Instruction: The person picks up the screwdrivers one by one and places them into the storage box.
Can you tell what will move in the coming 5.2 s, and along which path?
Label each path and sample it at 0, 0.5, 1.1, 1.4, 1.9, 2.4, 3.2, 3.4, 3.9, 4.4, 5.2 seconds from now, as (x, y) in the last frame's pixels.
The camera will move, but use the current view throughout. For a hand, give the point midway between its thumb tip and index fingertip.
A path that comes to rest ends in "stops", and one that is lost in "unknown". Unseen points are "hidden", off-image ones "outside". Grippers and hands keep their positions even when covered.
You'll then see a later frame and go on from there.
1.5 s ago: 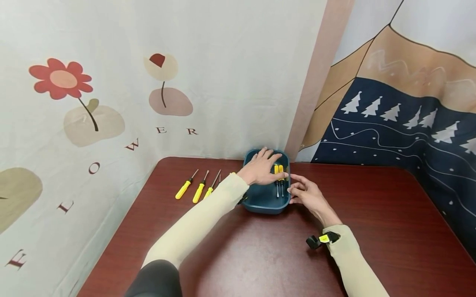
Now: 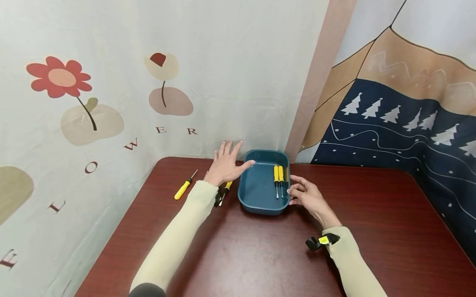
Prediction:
yellow-handled screwdriver: (184, 186) (184, 186) (184, 186) (184, 186) (184, 186) (186, 185) (187, 185) (188, 183) (194, 183) (199, 181) (207, 180)
left hand: (241, 151) (223, 150) (202, 157) (192, 164) (185, 175) (181, 182) (182, 182) (184, 180) (189, 177) (194, 175) (203, 174)

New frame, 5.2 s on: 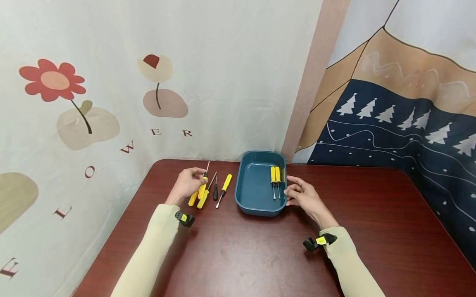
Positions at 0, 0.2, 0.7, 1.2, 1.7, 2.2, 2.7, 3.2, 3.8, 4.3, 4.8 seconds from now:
yellow-handled screwdriver: (204, 182) (206, 183) (213, 181) (222, 179) (231, 177) (236, 176) (243, 176) (250, 177) (258, 178) (262, 178) (262, 179)
left hand: (199, 176) (202, 176) (209, 174) (219, 172) (228, 171) (233, 170) (239, 171) (246, 171) (256, 173) (258, 173) (258, 179)

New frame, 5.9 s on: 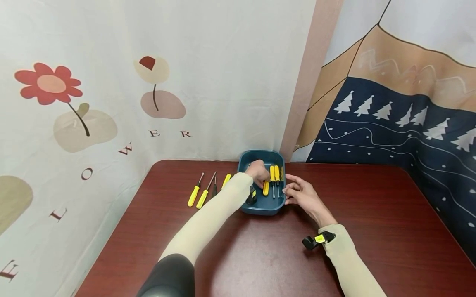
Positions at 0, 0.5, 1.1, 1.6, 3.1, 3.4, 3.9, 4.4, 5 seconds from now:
left hand: (261, 176) (261, 178) (262, 178) (265, 173) (248, 162) (238, 159) (223, 158) (207, 164) (196, 176)

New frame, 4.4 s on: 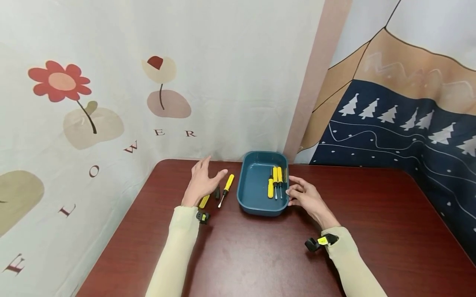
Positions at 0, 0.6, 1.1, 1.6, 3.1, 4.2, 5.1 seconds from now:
yellow-handled screwdriver: (201, 187) (201, 187) (200, 187) (201, 187) (204, 185) (221, 182) (232, 182)
left hand: (211, 163) (200, 176) (195, 181) (195, 186) (197, 180) (215, 179) (226, 178)

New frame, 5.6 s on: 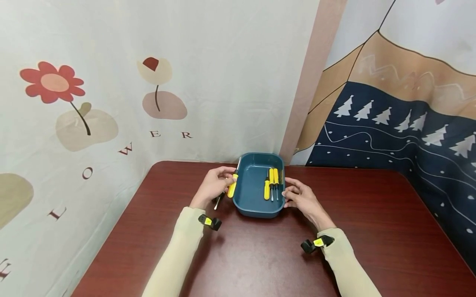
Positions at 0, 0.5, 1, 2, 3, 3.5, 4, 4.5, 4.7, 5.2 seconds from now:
yellow-handled screwdriver: (234, 180) (241, 177) (248, 176) (254, 176) (259, 179) (260, 180) stops
left hand: (230, 175) (237, 174) (244, 172) (250, 173) (254, 174) (254, 175) (256, 177) (256, 178) (257, 178) (256, 174)

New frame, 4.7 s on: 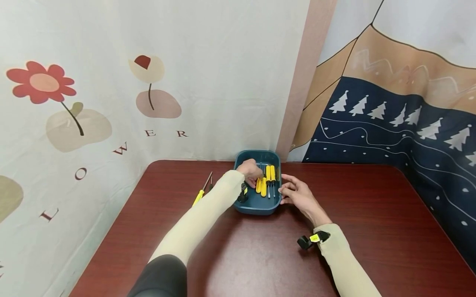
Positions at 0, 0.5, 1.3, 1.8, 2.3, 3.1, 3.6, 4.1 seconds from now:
left hand: (254, 176) (253, 172) (259, 168) (253, 164) (237, 159) (213, 157) (202, 165) (198, 176)

